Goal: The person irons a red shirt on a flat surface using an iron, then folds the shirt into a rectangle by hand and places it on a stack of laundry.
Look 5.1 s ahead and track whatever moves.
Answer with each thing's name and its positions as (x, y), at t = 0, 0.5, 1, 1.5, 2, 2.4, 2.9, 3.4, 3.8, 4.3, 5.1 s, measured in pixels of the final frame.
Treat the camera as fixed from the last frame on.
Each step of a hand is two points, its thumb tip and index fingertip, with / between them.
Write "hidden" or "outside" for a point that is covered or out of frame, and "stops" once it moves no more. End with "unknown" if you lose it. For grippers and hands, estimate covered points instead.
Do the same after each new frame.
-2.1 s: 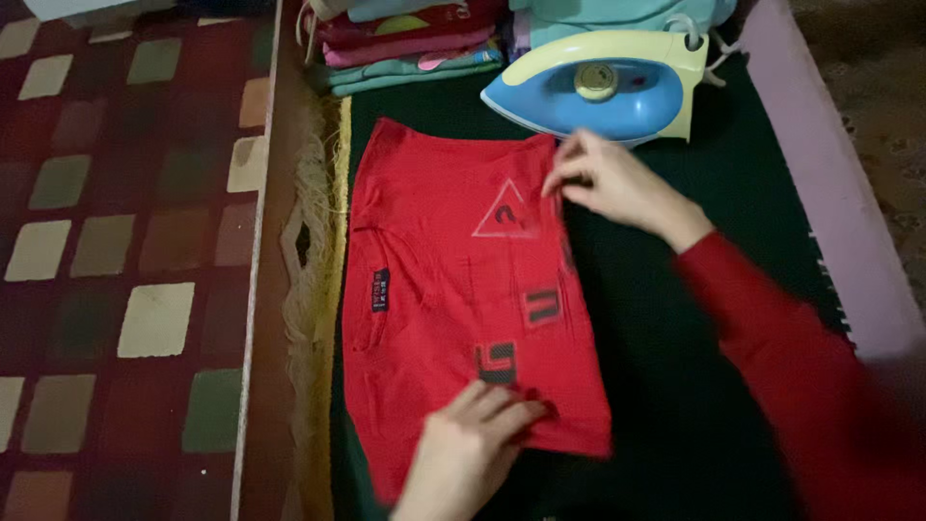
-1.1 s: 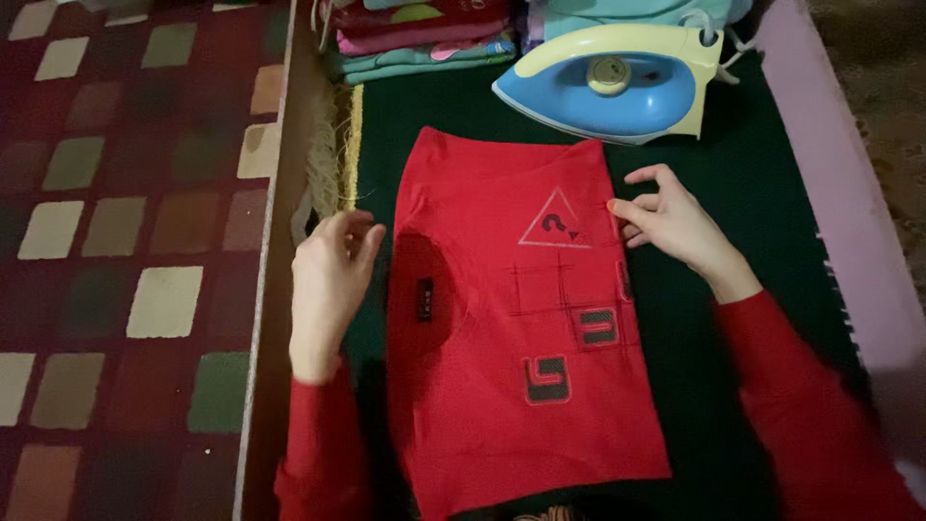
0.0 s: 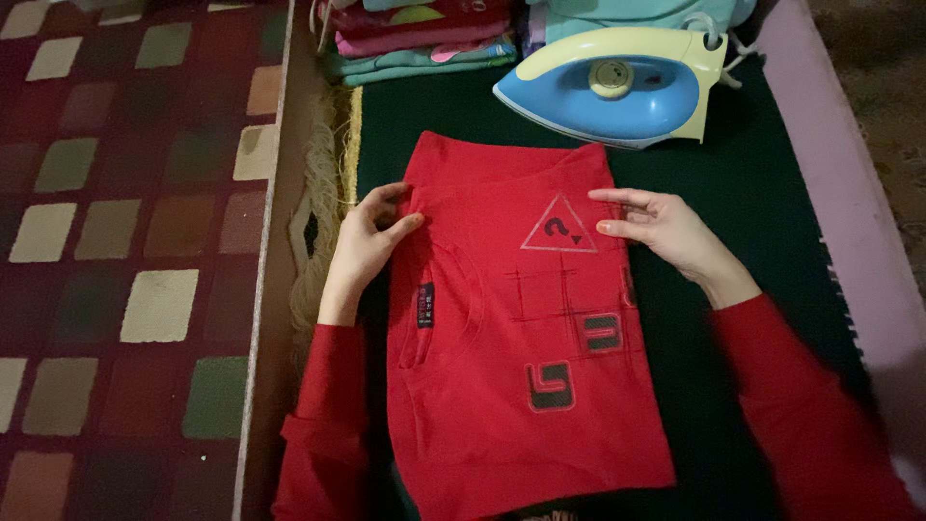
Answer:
red t-shirt: (521, 326) (525, 325) (522, 329) (528, 328) (518, 325) (520, 330) (517, 332) (499, 341) (494, 331) stops
left hand: (419, 217)/(409, 188) (423, 214)/(404, 209) (418, 221)/(408, 222) (427, 335)/(397, 314) (463, 427)/(384, 351) (466, 434)/(417, 421) (458, 448)/(440, 409) (398, 435)/(379, 439) (409, 318)/(355, 275) (441, 245)/(411, 206) (396, 221)/(379, 235)
right hand: (601, 225)/(594, 196) (590, 217)/(578, 188) (601, 206)/(592, 186) (437, 204)/(446, 176) (438, 205)/(435, 197) (435, 218)/(437, 207) (430, 200)/(422, 188) (398, 223)/(388, 201) (511, 209)/(501, 173) (533, 264)/(516, 213) (580, 230)/(566, 197)

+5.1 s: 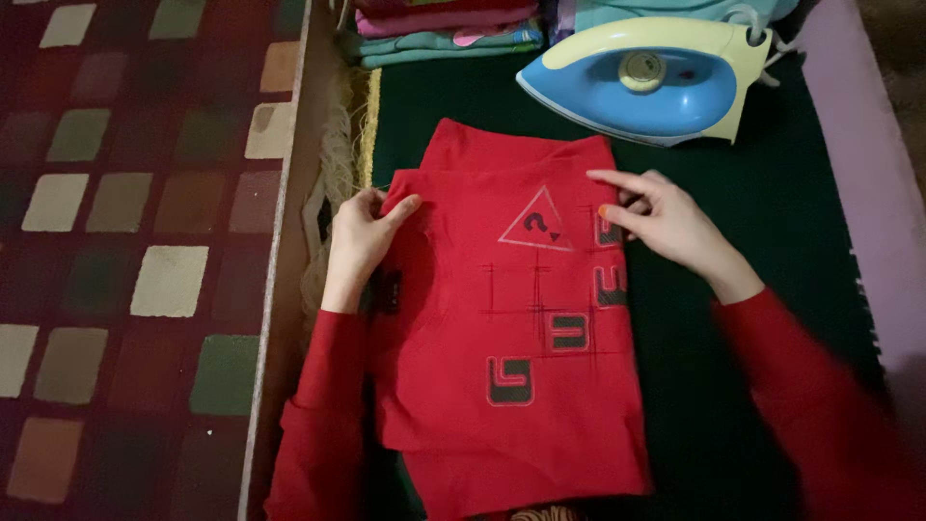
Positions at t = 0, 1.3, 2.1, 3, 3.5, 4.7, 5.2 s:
red t-shirt: (511, 316) (589, 291) (555, 289) (606, 285) (601, 287) (624, 304) (620, 304)
blue and yellow iron: (647, 81) (647, 81) (647, 81) (647, 81) (647, 81) (655, 73) (714, 27)
left hand: (414, 200)/(396, 213) (437, 168)/(419, 152) (515, 265)/(502, 231) (465, 479)/(474, 400) (446, 490)/(455, 433) (570, 304)/(583, 283) (715, 241)/(681, 235)
right hand: (604, 217)/(591, 181) (904, 113)/(881, 92) (634, 277)/(605, 211) (739, 434)/(729, 375) (748, 446)/(749, 385) (707, 62)/(735, 19) (722, 62)/(736, 24)

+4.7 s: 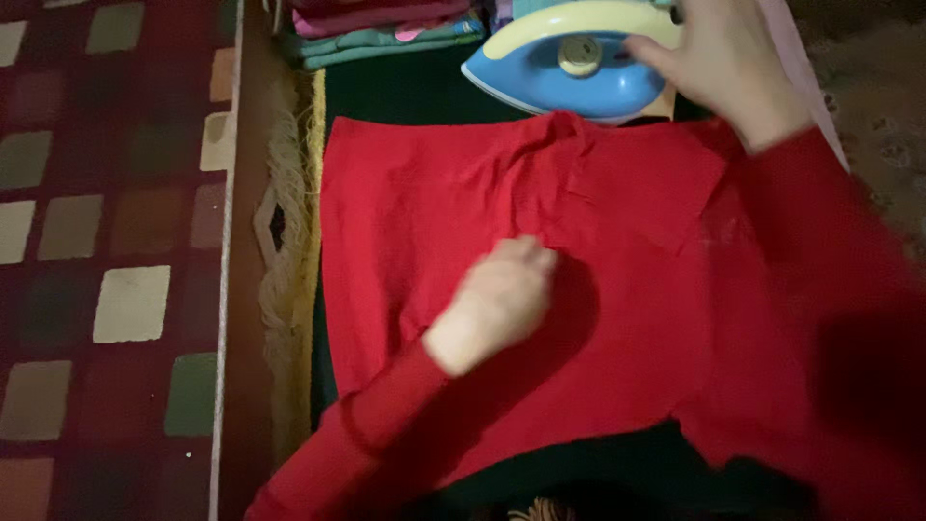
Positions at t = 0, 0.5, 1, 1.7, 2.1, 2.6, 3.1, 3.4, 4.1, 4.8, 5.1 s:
blue and yellow iron: (579, 62) (634, 24) (617, 88) (591, 181) (539, 176) (474, 185) (642, 182) (595, 181) (494, 185) (624, 194) (528, 204)
left hand: (530, 295)/(541, 273) (665, 224)/(635, 220) (516, 103)/(516, 66) (341, 149)/(317, 157) (325, 149)/(327, 169) (335, 146)/(339, 161) (326, 144)/(333, 159) (323, 142)/(330, 157) (333, 144)/(340, 156) stops

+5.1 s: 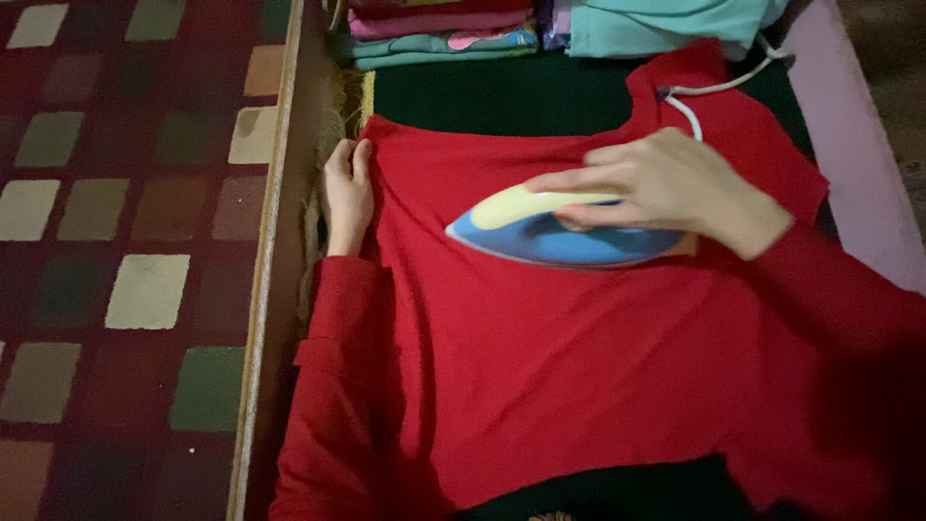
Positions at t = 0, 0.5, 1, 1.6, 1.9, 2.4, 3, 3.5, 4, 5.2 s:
red t-shirt: (608, 301) (611, 301) (608, 304) (607, 303) (601, 310) (596, 319) (601, 334) (609, 332) (598, 328) (603, 348)
blue and yellow iron: (572, 223) (531, 231) (703, 244) (567, 246) (511, 255) (626, 278) (622, 299) (523, 290) (674, 301) (588, 310)
left hand: (365, 141)/(366, 160) (366, 144)/(366, 162) (364, 144)/(364, 164) (366, 146)/(368, 165) (367, 153)/(369, 167) (365, 179)/(360, 185) (379, 293)/(356, 302) (363, 296)/(355, 301) (364, 291)/(354, 308) (362, 300)/(356, 313)
right hand: (567, 225)/(534, 187) (502, 226)/(475, 199) (683, 237)/(669, 207) (535, 255)/(507, 223) (482, 264)/(455, 231) (612, 280)/(593, 243) (610, 304)/(588, 272) (492, 302)/(469, 272) (661, 302)/(643, 271) (556, 325)/(526, 293)

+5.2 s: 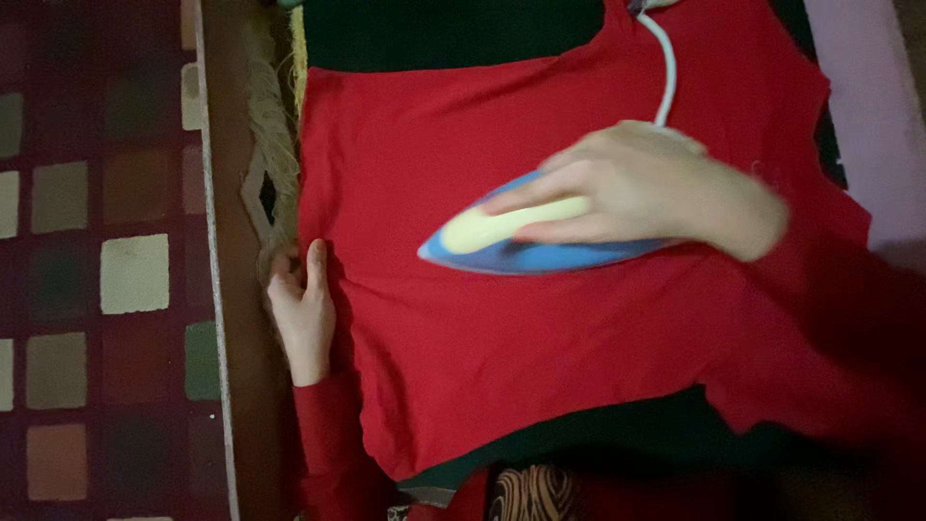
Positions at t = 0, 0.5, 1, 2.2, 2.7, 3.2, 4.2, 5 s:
red t-shirt: (586, 253) (587, 248) (594, 246) (590, 243) (598, 241) (586, 235) (590, 230) (579, 223)
blue and yellow iron: (557, 220) (666, 209) (470, 242) (585, 237) (476, 258) (637, 228) (451, 227) (662, 217)
left hand: (317, 243)/(318, 257) (314, 237)/(318, 253) (325, 232)/(330, 245) (316, 231)/(318, 251) (319, 230)/(321, 251) (312, 231)/(317, 247) (305, 228)/(315, 240) (300, 238)/(302, 246)
right hand: (522, 243)/(487, 211) (678, 238)/(620, 213) (434, 268)/(397, 243) (560, 265)/(523, 234) (438, 297)/(398, 275) (611, 253)/(575, 218) (400, 238)/(371, 203) (637, 239)/(604, 204)

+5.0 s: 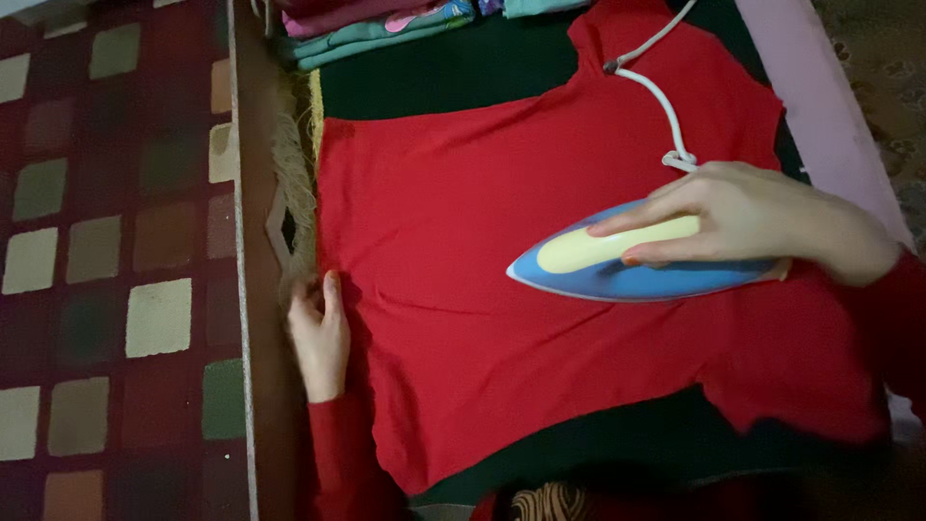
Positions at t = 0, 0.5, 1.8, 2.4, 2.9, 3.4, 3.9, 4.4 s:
blue and yellow iron: (648, 249) (573, 271) (668, 246) (513, 289) (525, 287) (678, 247) (599, 271) (479, 295)
left hand: (330, 275)/(330, 285) (339, 317)/(349, 334) (326, 319)/(340, 327) (336, 317)/(349, 321) (337, 318)/(352, 326) (328, 320)/(343, 332) (333, 319)/(346, 322) (339, 316)/(346, 337)
right hand: (628, 269)/(598, 240) (565, 295)/(513, 272) (657, 260)/(621, 230) (502, 318)/(451, 307) (510, 313)/(459, 301) (674, 263)/(641, 235) (587, 301)/(545, 278) (458, 332)/(413, 315)

